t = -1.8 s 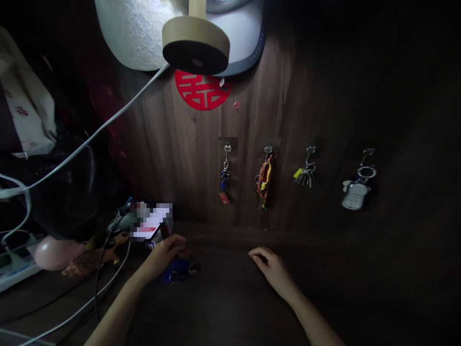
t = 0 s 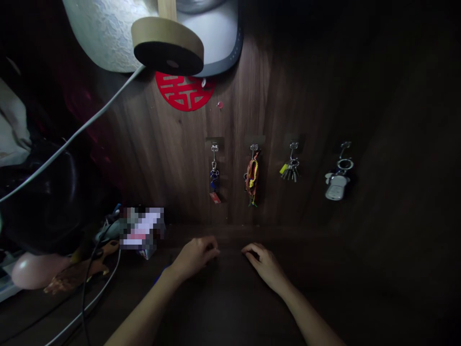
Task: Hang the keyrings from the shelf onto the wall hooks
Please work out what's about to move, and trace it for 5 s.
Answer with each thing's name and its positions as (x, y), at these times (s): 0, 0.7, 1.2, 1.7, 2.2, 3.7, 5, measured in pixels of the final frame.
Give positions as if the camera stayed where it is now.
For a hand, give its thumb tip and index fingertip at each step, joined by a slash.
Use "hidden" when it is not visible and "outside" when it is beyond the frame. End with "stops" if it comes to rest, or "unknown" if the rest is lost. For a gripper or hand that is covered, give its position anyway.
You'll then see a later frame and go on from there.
keyring with red tag: (215, 254) (203, 221) (210, 195) (212, 181) (214, 183) (212, 189) (212, 189)
keys with blue fobs: (160, 277) (160, 277) (160, 277) (160, 277) (160, 277) (160, 277) (203, 259)
left hand: (218, 251)/(217, 254) (212, 193)/(214, 195) (216, 175)/(216, 172) (217, 166)/(212, 160) (217, 175)/(212, 166) (169, 264)/(173, 263) (202, 249)/(202, 252)

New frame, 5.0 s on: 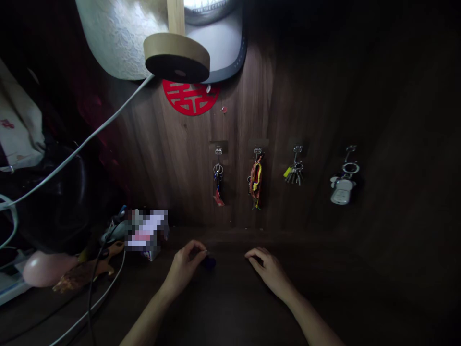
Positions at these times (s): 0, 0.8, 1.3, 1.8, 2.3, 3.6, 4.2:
keys with blue fobs: (207, 261) (236, 263) (223, 258) (227, 216) (219, 173) (219, 179) (219, 179)
left hand: (206, 251)/(205, 254) (236, 247)/(231, 244) (229, 245)/(224, 238) (206, 245)/(206, 245) (205, 255)/(209, 259) (208, 257)/(211, 261) (220, 285)/(227, 279)
right hand: (250, 257)/(245, 260) (237, 245)/(231, 245) (224, 246)/(224, 247) (227, 204)/(227, 208) (220, 159)/(220, 163) (242, 242)/(237, 236) (270, 293)/(261, 293)

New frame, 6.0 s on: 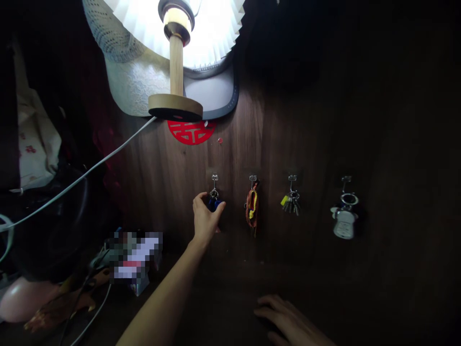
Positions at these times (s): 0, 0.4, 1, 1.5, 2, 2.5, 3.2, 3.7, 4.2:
keyring with red tag: (213, 215) (214, 211) (210, 215) (204, 217) (202, 215) hidden hidden hidden hidden
keyring with blue fob and red charm: (215, 209) (214, 204) (212, 208) (207, 208) (208, 204) (183, 287) hidden hidden (183, 280)
keys with blue fobs: (214, 202) (217, 198) (213, 200) (211, 198) (216, 192) (202, 269) (211, 267) (223, 265) (223, 265)
keyring with orange and yellow lanyard: (252, 207) (252, 207) (252, 207) (252, 207) (252, 207) (252, 207) (257, 198) (260, 193) (225, 272)
left hand: (220, 204)/(208, 193) (217, 199)/(217, 196) (221, 192)/(218, 197) (223, 194)/(219, 193) (225, 187)/(221, 194) (207, 276)/(206, 273) (269, 201)/(263, 204) (270, 198)/(264, 200) (231, 278)/(233, 276)
right hand: (276, 339)/(256, 316) (247, 241)/(231, 229) (232, 188)/(218, 179) (230, 186)/(217, 180) (232, 187)/(218, 180) (261, 188)/(247, 178) (276, 200)/(261, 192) (267, 189)/(255, 182) (314, 193)/(299, 184)

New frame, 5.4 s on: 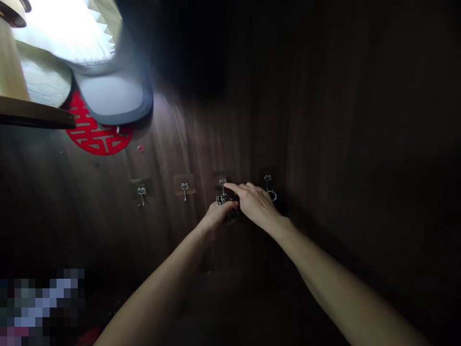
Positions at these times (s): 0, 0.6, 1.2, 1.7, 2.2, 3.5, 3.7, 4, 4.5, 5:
keys with blue fobs: (112, 329) (112, 329) (112, 329) (112, 329) (112, 329) (112, 329) (111, 338) outside outside outside
keyring with orange and yellow lanyard: hidden (157, 307) (157, 307) (157, 307) (157, 307) (157, 307) (143, 323) outside outside outside
keys with yellow tag: (225, 203) (218, 198) hidden hidden hidden (193, 306) stops
silver car-shaped keychain: (273, 197) (273, 197) (273, 197) (272, 209) (274, 212) (219, 315) (215, 314) (207, 311) stops
left hand: (240, 203)/(237, 203) (232, 197)/(231, 198) unknown
right hand: (241, 197)/(225, 185) (243, 196)/(225, 185) (287, 202)/(277, 190) (285, 211)/(273, 197) (293, 200)/(277, 197) (254, 288)/(236, 269) (231, 320)/(219, 297) (209, 330)/(204, 305) outside (190, 286)/(171, 339)

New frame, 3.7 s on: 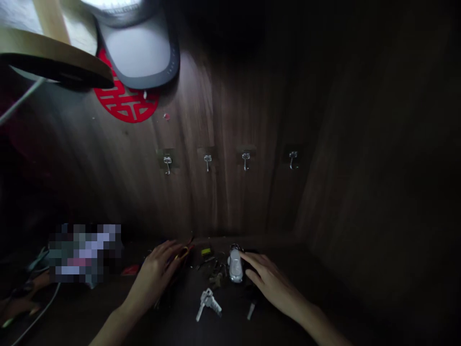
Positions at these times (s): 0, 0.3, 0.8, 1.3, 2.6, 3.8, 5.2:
keys with blue fobs: (155, 277) (150, 280) (118, 283) stops
keyring with orange and yellow lanyard: (176, 264) (181, 291) (137, 300) stops
silver car-shaped keychain: (236, 265) (227, 263) stops
small keyring with single blue fob: hidden (169, 266) (169, 266) (169, 266) (169, 266) (188, 269) (238, 179)
left hand: (182, 263)/(188, 251) (178, 320)/(188, 298) (135, 313)/(135, 326) (69, 258)/(86, 294) (156, 247)/(158, 250) (182, 263)/(183, 272) (177, 259)/(182, 263)
right hand: (249, 272)/(237, 254) (229, 276)/(224, 259) (213, 294)/(208, 283) (221, 239)/(204, 275) (196, 271)/(192, 277) (192, 269)/(188, 270) (241, 166)/(244, 171)

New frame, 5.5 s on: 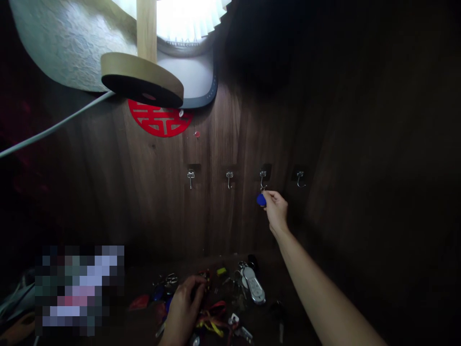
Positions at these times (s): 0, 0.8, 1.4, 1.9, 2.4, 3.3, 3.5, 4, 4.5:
keyring with red tag: hidden hidden hidden hidden hidden hidden hidden (169, 292) (206, 294)
keys with blue fobs: (169, 305) (169, 305) (169, 305) (177, 319) (190, 323) (199, 325) stops
left hand: (204, 284)/(207, 286) (183, 273)/(184, 272) (171, 284)/(178, 282) (180, 284)/(183, 285) (191, 309)/(200, 307) (155, 297)/(162, 288) (155, 292)/(161, 290) (171, 271)/(169, 276) (204, 293)/(203, 298)
right hand: (263, 191)/(263, 195) (232, 264)/(229, 264) (216, 304)/(204, 293) (216, 303)/(205, 296) (215, 304)/(205, 296) (214, 304)/(209, 310) (214, 303)/(209, 310) (215, 300)/(210, 307) (217, 293)/(208, 292)

